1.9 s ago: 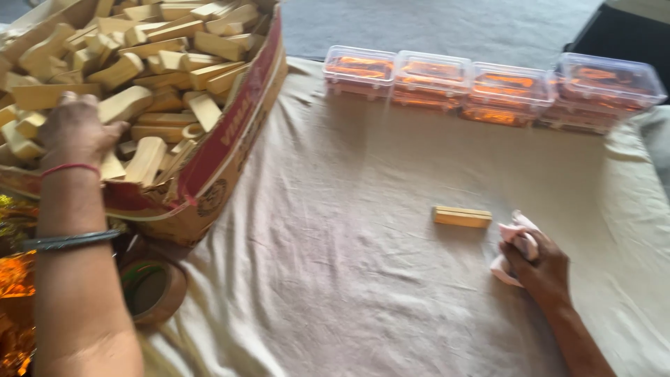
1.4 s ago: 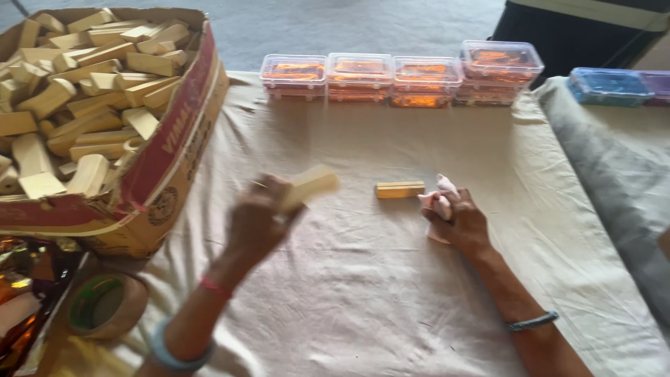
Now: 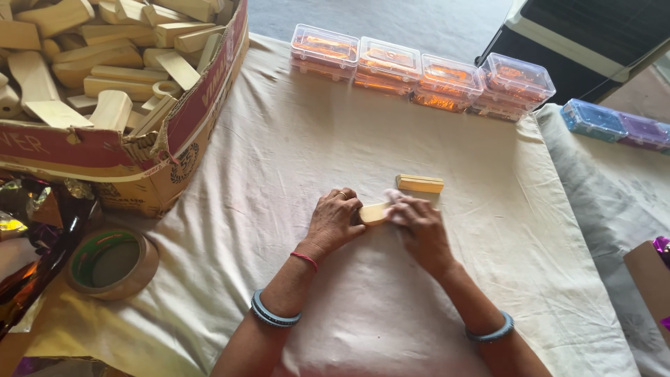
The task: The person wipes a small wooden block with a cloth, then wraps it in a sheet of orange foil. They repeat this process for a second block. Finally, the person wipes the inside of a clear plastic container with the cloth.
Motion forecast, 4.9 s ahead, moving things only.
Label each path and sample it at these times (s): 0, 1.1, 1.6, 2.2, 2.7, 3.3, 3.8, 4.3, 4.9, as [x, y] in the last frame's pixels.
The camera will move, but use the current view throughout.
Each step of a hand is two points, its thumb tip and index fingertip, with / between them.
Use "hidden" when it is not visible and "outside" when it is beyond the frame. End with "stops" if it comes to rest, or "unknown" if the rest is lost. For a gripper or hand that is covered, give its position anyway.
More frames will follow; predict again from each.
curved wooden block: [377, 214] [377, 207] [381, 204] [376, 210] [375, 213] [365, 196] [365, 224] [377, 216] [390, 224]
pale pink cloth: [397, 207] [401, 206] [369, 227] [395, 208] [392, 208] [373, 238] [381, 212] [375, 224] [408, 223]
left hand: [363, 228]/[359, 211] [374, 214]/[359, 201] [365, 230]/[357, 218] [379, 224]/[374, 200] [374, 235]/[376, 200] [377, 206]/[369, 193] [355, 190]/[381, 201] [353, 194]/[380, 202] [406, 244]/[398, 238]
right hand: [395, 220]/[390, 210] [404, 212]/[399, 195] [373, 245]/[359, 225] [399, 218]/[394, 198] [395, 217]/[394, 201] [374, 241]/[367, 223] [373, 242]/[374, 212] [377, 237]/[374, 225] [412, 210]/[404, 206]

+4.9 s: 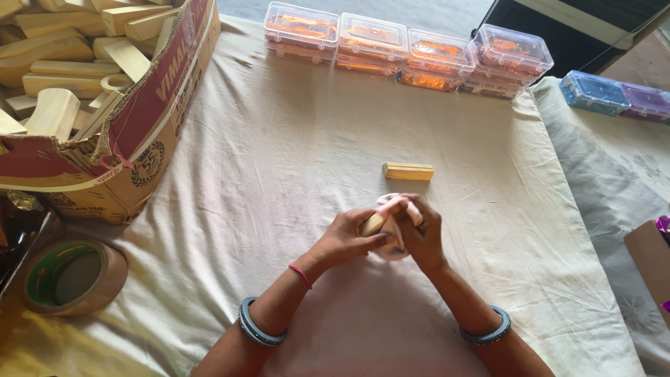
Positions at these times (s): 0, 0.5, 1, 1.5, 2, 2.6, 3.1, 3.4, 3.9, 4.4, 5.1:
curved wooden block: [377, 220] [374, 224] [352, 200] [337, 198] [370, 241] [359, 203] [341, 198] [365, 230] [370, 218] [341, 204] [365, 237]
pale pink cloth: [395, 219] [386, 209] [348, 225] [353, 239] [375, 216] [367, 212] [343, 240] [369, 232] [383, 223] [351, 249] [378, 226]
left hand: [392, 242]/[385, 234] [367, 201]/[395, 212] [331, 191]/[358, 199] [325, 186]/[341, 193] [358, 207]/[385, 211] [365, 206]/[365, 192] [318, 188]/[347, 198] [352, 202]/[376, 206] [375, 213]/[383, 212] [329, 194]/[339, 187] [362, 208]/[382, 229]
right hand: [398, 206]/[390, 201] [389, 209]/[389, 188] [353, 251]/[338, 227] [353, 257]/[342, 256] [376, 229]/[370, 205] [366, 226]/[375, 190] [345, 251]/[340, 225] [362, 226]/[368, 204] [383, 211]/[385, 188] [341, 249]/[350, 210] [379, 221]/[377, 201]

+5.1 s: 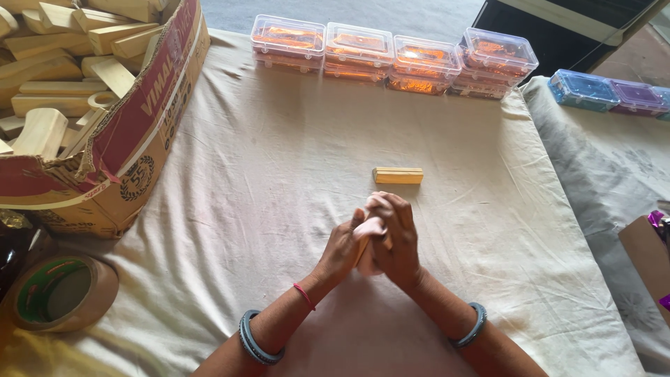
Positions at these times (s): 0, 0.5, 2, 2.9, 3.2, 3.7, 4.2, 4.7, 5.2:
curved wooden block: [362, 241] [339, 209] [327, 214] [341, 222] [315, 210] [366, 214] [402, 201] [406, 195] [411, 194]
pale pink cloth: [372, 229] [351, 238] [359, 237] [357, 244] [369, 247] [430, 263] stops
left hand: [357, 212]/[380, 232] [339, 200]/[352, 213] [307, 192]/[327, 192] [347, 212]/[349, 213] [313, 191]/[314, 201] [350, 214]/[345, 202] [356, 224]/[350, 207] [356, 223]/[352, 208] [246, 251]/[236, 228]
right hand: [374, 224]/[372, 205] [350, 243]/[359, 200] [363, 242]/[355, 217] [353, 245]/[350, 215] [365, 240]/[357, 224] [375, 231]/[380, 196] [408, 217]/[410, 192] [422, 196]/[424, 182] [414, 204]/[414, 195]

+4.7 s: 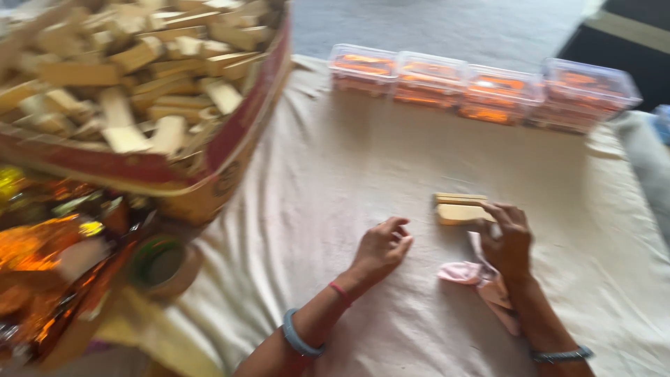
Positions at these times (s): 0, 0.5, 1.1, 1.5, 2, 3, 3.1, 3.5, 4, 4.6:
orange and silver foil sheet: [37, 246] [37, 246] [1, 279] outside outside [272, 214] [345, 220] [406, 228] [409, 218] [427, 213]
left hand: [409, 236]/[406, 221] [307, 244]/[300, 223] [78, 255]/[55, 228] [74, 246]/[64, 220] [44, 233]/[47, 238] [276, 238]/[277, 227] [344, 222]/[345, 218] [392, 197]/[401, 197] [388, 199]/[395, 202] [352, 179]/[357, 172]
right hand: [481, 218]/[485, 204] [472, 226]/[472, 217] [476, 223]/[478, 213] [474, 224]/[475, 214] [473, 225]/[475, 213] [470, 222]/[470, 210] [469, 221]/[471, 209] [468, 219]/[468, 211] [416, 254]/[444, 205] [453, 225]/[452, 218]

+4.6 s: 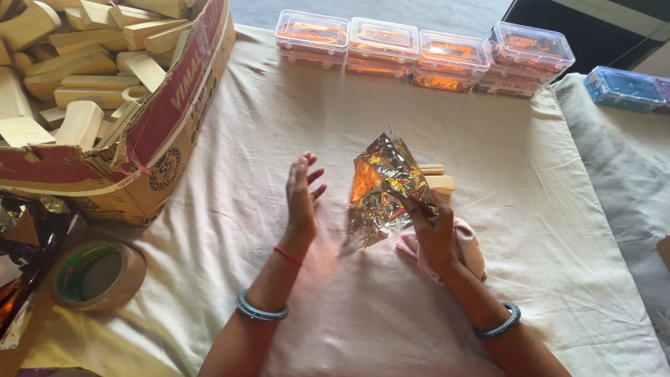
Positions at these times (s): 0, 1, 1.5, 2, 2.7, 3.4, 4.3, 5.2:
curved wooden block: [433, 185] [433, 185] [433, 185] [433, 185] [433, 185] [434, 182] [360, 165] [359, 171]
orange and silver foil sheet: [385, 192] [355, 196] [345, 196] [355, 199] [353, 192] [357, 195] [357, 200] [355, 193]
left hand: [305, 163]/[311, 155] [328, 176]/[320, 151] [373, 218]/[368, 183] [343, 184]/[334, 167] [374, 201]/[367, 173] [386, 209]/[368, 174] [386, 213]/[369, 174] [357, 190]/[347, 192]
right hand: [411, 202]/[410, 195] [388, 170]/[395, 167] [385, 161]/[391, 136] [360, 226]/[365, 187] [438, 181]/[438, 165] [445, 195]/[451, 179] [375, 176]/[384, 167] [369, 183]/[380, 170]

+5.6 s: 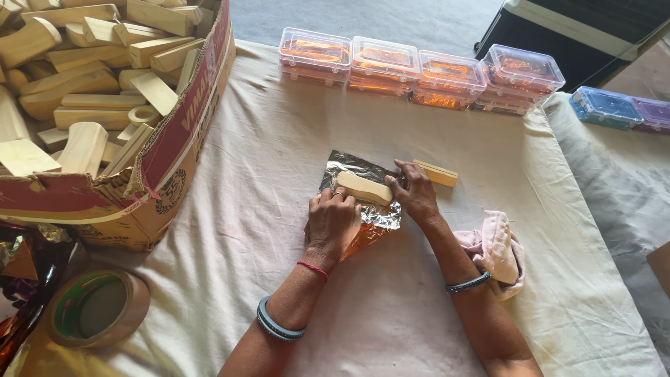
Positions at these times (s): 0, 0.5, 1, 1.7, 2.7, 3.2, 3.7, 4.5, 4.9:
orange and silver foil sheet: [360, 206] [360, 221] [358, 212] [357, 220] [354, 223] [354, 210] [359, 224] [351, 220] [348, 216]
left hand: [359, 206]/[350, 205] [361, 211]/[351, 208] [357, 204]/[348, 196] [337, 193]/[340, 181] [339, 194]/[343, 186] [338, 196]/[336, 193] [351, 196]/[355, 161] [340, 201]/[335, 175] [336, 200]/[325, 163]
right hand: [386, 177]/[397, 160] [383, 181]/[385, 174] [382, 196]/[382, 191] [383, 202]/[382, 196] [378, 199]/[387, 181] [376, 203]/[384, 187] [377, 203]/[383, 180] [376, 204]/[382, 187] [377, 206]/[382, 189]

